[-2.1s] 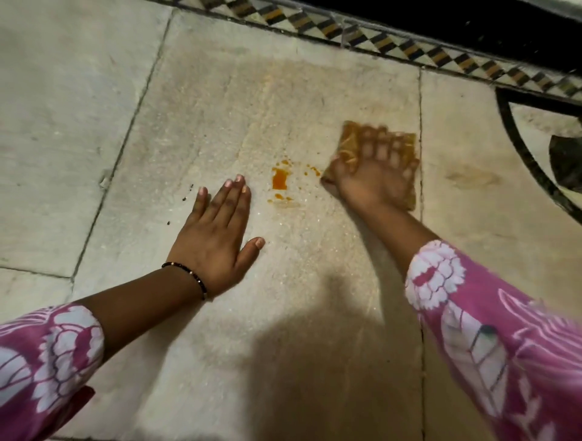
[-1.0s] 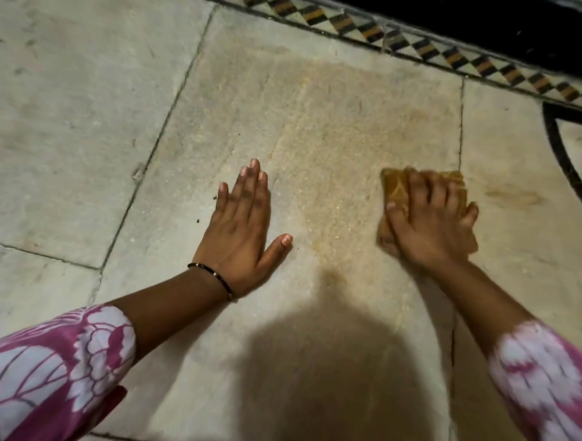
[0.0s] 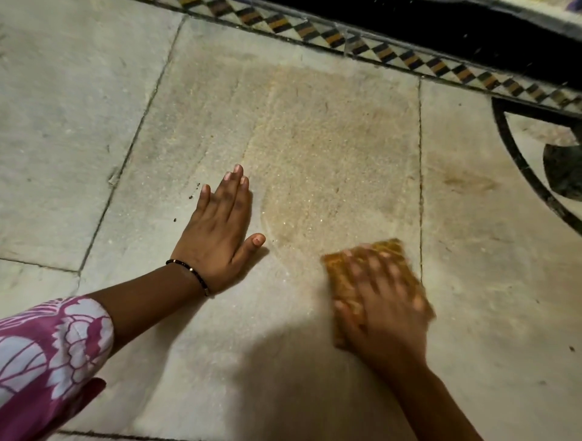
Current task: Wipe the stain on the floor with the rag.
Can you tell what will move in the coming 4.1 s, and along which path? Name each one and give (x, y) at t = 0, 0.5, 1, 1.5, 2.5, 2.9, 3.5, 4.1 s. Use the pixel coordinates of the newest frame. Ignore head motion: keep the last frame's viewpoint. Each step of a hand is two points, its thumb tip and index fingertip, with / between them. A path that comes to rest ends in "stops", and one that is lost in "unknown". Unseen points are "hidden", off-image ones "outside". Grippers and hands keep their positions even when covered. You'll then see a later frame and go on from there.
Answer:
mustard patterned rag: (375, 289) (319, 237) (290, 151) (303, 168) (415, 189) (336, 190) (333, 164) (361, 251)
left hand: (265, 232)/(247, 180) (219, 194)/(194, 155) (243, 209)/(219, 169) (211, 229)/(155, 184) (285, 214)/(262, 157) stops
right hand: (336, 298)/(350, 251) (288, 259)/(279, 216) (253, 154)/(250, 127) (263, 165)/(263, 132) (387, 178)/(420, 151) (306, 203)/(316, 158) (306, 186)/(310, 139) (325, 263)/(335, 216)

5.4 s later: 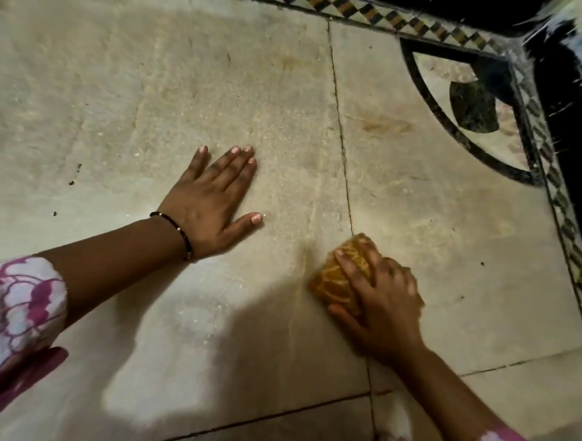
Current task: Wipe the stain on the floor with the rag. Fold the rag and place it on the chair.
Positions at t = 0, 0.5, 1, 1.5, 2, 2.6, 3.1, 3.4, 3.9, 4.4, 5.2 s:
mustard patterned rag: (359, 280) (343, 263) (380, 170) (368, 125) (412, 174) (458, 240) (402, 252) (289, 278) (271, 222) (346, 243) hidden
left hand: (260, 215)/(249, 161) (261, 214)/(251, 161) (260, 217)/(251, 163) (259, 215)/(250, 162) (259, 216)/(250, 163) (262, 218)/(253, 161) (212, 289)/(176, 203) (195, 322)/(156, 213) (194, 313)/(169, 227) (226, 286)/(165, 215) unknown
right hand: (329, 296)/(338, 249) (310, 272)/(324, 223) (348, 158)/(372, 129) (342, 109)/(363, 84) (386, 155)/(413, 135) (436, 214)/(465, 200) (364, 242)/(391, 207) (251, 305)/(245, 247) (235, 261)/(219, 206) (348, 218)/(324, 179) unknown

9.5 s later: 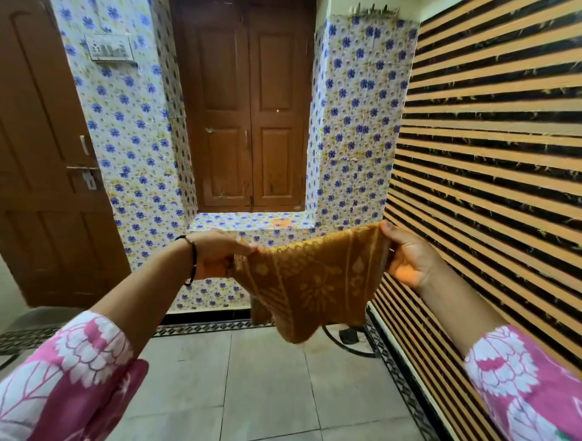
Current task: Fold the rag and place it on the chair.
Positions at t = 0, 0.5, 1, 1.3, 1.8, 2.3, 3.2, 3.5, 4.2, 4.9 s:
mustard patterned rag: (311, 282) (310, 280) (312, 279) (319, 287) (306, 309) (295, 318) (321, 310) (308, 317) (320, 336) (357, 387)
left hand: (258, 251)/(254, 256) (238, 230)/(226, 226) (230, 226)/(234, 225) (242, 226)/(242, 225) (262, 261)/(263, 260) (298, 253)/(288, 234) (288, 265)/(322, 279) (306, 280)/(313, 281) (295, 312)/(287, 278) (329, 315)/(337, 327)
right hand: (376, 227)/(375, 232) (382, 220)/(383, 221) (405, 231)/(411, 228) (410, 225)/(413, 223) (356, 258)/(357, 256) (316, 256)/(305, 248) (319, 215)/(327, 216) (338, 265)/(326, 290) (344, 299)/(341, 281) (380, 360)/(352, 356)

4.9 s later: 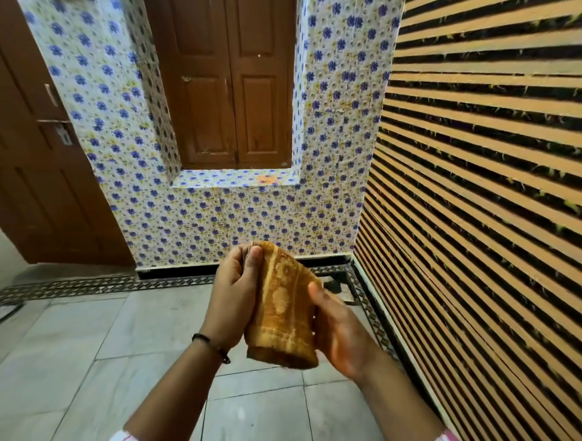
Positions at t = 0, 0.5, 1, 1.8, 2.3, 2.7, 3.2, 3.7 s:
mustard patterned rag: (282, 307) (314, 376) outside hidden hidden hidden hidden hidden
left hand: (259, 245)/(269, 257) (278, 342)/(288, 328) outside unknown
right hand: (303, 284)/(286, 285) (354, 350)/(355, 331) outside unknown

